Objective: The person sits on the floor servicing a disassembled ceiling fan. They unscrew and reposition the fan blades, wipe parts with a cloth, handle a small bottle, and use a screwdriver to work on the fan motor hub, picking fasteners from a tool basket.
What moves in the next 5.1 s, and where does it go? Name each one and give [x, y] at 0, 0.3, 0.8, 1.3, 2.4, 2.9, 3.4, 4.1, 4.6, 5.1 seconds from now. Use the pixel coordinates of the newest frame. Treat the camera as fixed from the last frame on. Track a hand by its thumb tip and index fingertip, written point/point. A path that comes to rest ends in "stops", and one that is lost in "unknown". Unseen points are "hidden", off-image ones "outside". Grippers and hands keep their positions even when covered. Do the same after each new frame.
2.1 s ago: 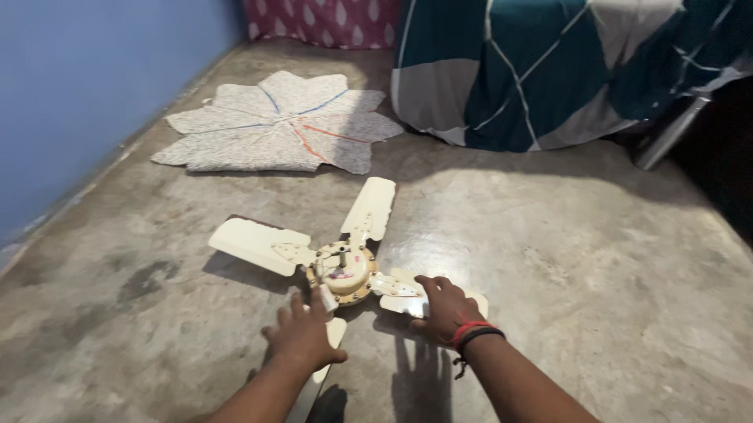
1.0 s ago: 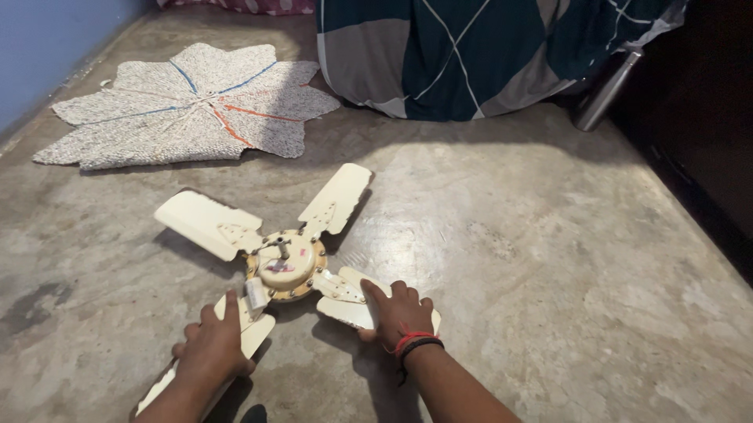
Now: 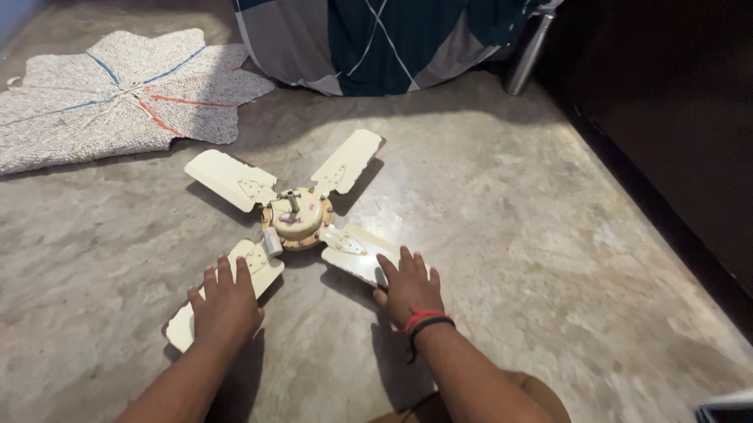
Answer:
left hand: [257, 314]/[237, 258] [275, 277]/[243, 252] [121, 249]/[193, 238] [189, 247]/[242, 236] [251, 234]/[290, 221] [279, 233]/[317, 220] [214, 252]/[256, 227] [174, 248]/[210, 229] [283, 230]/[312, 214] outside
right hand: [373, 294]/[379, 255] [355, 268]/[373, 230] [381, 225]/[354, 215] [399, 226]/[376, 218] [417, 215]/[384, 205] [442, 224]/[406, 212] [417, 222]/[386, 210] [386, 203]/[357, 192] [443, 211]/[405, 198] outside

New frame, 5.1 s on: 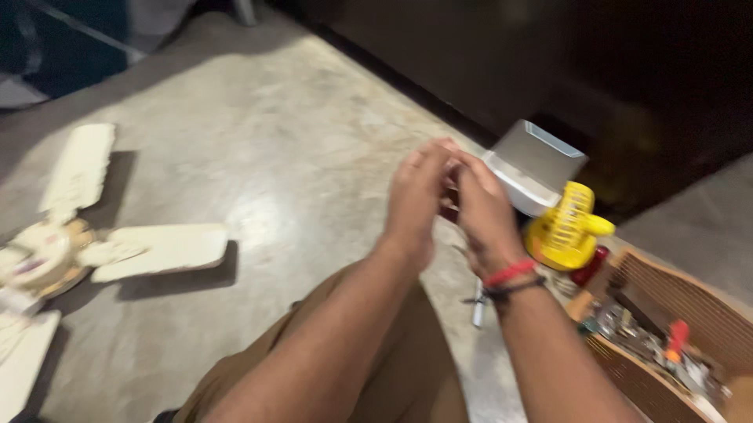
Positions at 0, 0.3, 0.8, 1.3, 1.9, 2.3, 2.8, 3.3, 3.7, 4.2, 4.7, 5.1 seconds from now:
white and grey mini air cooler: [524, 170] [524, 170] [524, 178] [529, 189] [380, 120] [399, 93] [391, 85] stops
small yellow desk fan: [567, 229] [567, 229] [562, 234] [566, 236] [429, 140] [439, 125] [433, 154] stops
bunch of screwdrivers: [479, 300] [479, 300] [479, 300] [479, 300] [479, 300] [479, 300] [479, 300] [486, 265] [330, 216] [234, 197] stops
left hand: [443, 150]/[454, 146] [593, 248]/[576, 239] [525, 221]/[498, 185] [506, 188]/[480, 177] [368, 123]/[348, 126] [384, 85]/[359, 81] [470, 161]/[443, 153] [427, 250]/[421, 233] [339, 227]/[319, 221] [245, 203]/[226, 209] [299, 196]/[281, 200] [450, 187]/[442, 181]
right hand: [462, 166]/[447, 157] [603, 252]/[596, 237] [564, 231]/[606, 214] [553, 226]/[600, 201] [405, 146]/[439, 101] [414, 120]/[454, 85] [476, 142]/[507, 122] [471, 283]/[504, 261] [347, 235]/[344, 213] [258, 206]/[259, 192] [302, 202]/[312, 177] [444, 201]/[449, 170]

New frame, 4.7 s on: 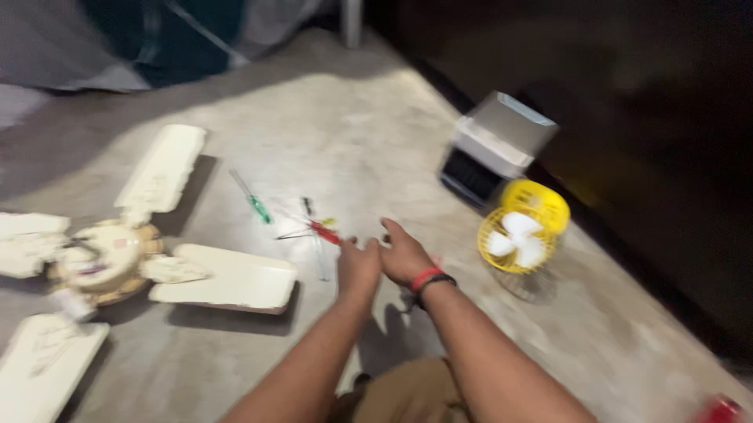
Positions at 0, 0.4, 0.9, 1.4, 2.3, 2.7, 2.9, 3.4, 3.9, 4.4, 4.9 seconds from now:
brown plastic tool basket: outside outside outside outside [678, 331] [493, 209] [402, 144] [336, 122] [338, 131] [351, 149] [335, 150]
left hand: [371, 238]/[349, 236] [561, 286]/[544, 270] outside outside/[700, 409] [547, 301]/[539, 278] [416, 241]/[386, 209] [343, 202]/[321, 172] [299, 161]/[288, 149] [307, 184]/[296, 191] [304, 179]/[276, 162] [323, 197]/[306, 209]
right hand: [372, 246]/[386, 219] [547, 297]/[559, 263] outside outside [638, 383]/[617, 355] [493, 266]/[475, 255] [421, 198]/[402, 199] [347, 153]/[340, 157] [344, 173]/[332, 176] [368, 187]/[380, 179] [386, 163]/[407, 138]

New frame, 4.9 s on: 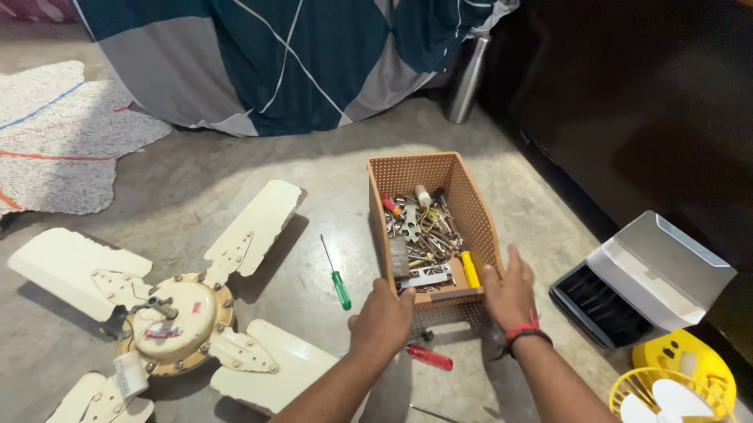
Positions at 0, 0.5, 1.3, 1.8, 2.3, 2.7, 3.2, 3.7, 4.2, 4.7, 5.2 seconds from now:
small dark bottle with green cap: outside outside outside outside outside outside outside outside [394, 343] [511, 349] [501, 344]
left hand: [411, 289]/[387, 294] [388, 385]/[376, 343] [364, 342]/[350, 314] [383, 351]/[367, 306] outside outside outside outside [379, 354]/[382, 327] [496, 362]/[491, 330] outside/[598, 400]
right hand: [484, 259]/[514, 235] [435, 306]/[449, 274] [339, 316]/[340, 302] [396, 347]/[401, 323] outside outside outside outside [393, 367]/[404, 339] [500, 366]/[520, 348] outside/[613, 407]

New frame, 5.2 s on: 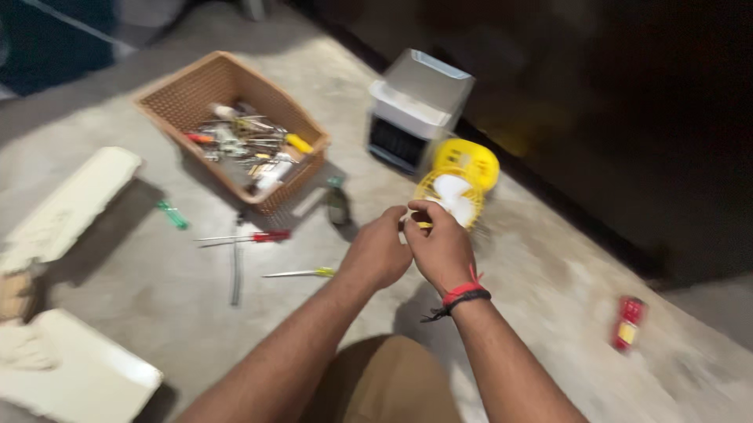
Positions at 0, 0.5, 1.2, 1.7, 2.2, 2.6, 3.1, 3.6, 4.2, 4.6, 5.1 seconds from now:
red flashlight: [627, 324] [601, 307] [476, 251] [476, 251] hidden hidden hidden hidden hidden hidden hidden
blue and white checked cloth: hidden hidden hidden outside [519, 310] [227, 180] outside [12, 266] outside outside outside
left hand: [405, 239]/[401, 206] [494, 302]/[496, 262] [562, 372]/[576, 333] outside [498, 253]/[507, 240] [221, 169]/[222, 138] outside outside outside outside outside
right hand: [410, 224]/[414, 206] [573, 309]/[570, 300] [581, 355]/[571, 339] outside [513, 300]/[519, 263] [232, 132]/[207, 125] outside outside outside outside outside

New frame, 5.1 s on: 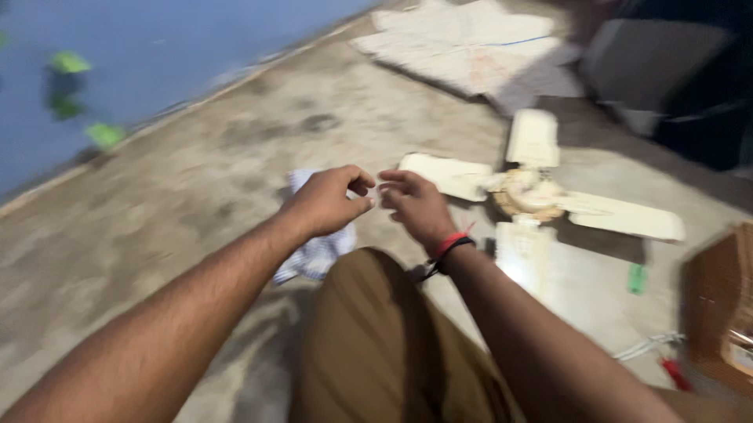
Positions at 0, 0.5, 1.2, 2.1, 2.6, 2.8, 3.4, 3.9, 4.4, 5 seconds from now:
blue and white checked cloth: [313, 235] [313, 235] [313, 235] [313, 235] [313, 235] [313, 235] [313, 235] [313, 235] [341, 245] [232, 251]
steel mixer jar with white lid: hidden hidden hidden outside outside outside [144, 315] [314, 158] [328, 137] [328, 137]
left hand: [370, 203]/[369, 186] [577, 265]/[576, 247] [527, 293]/[532, 272] outside outside outside [124, 305]/[140, 299] [301, 151]/[294, 158] [352, 185]/[358, 191] [319, 199]/[294, 193]
right hand: [384, 190]/[378, 173] [584, 256]/[578, 241] [530, 279]/[542, 264] outside outside outside [191, 294]/[187, 253] [342, 146]/[341, 137] [335, 224]/[336, 229] [401, 206]/[405, 192]

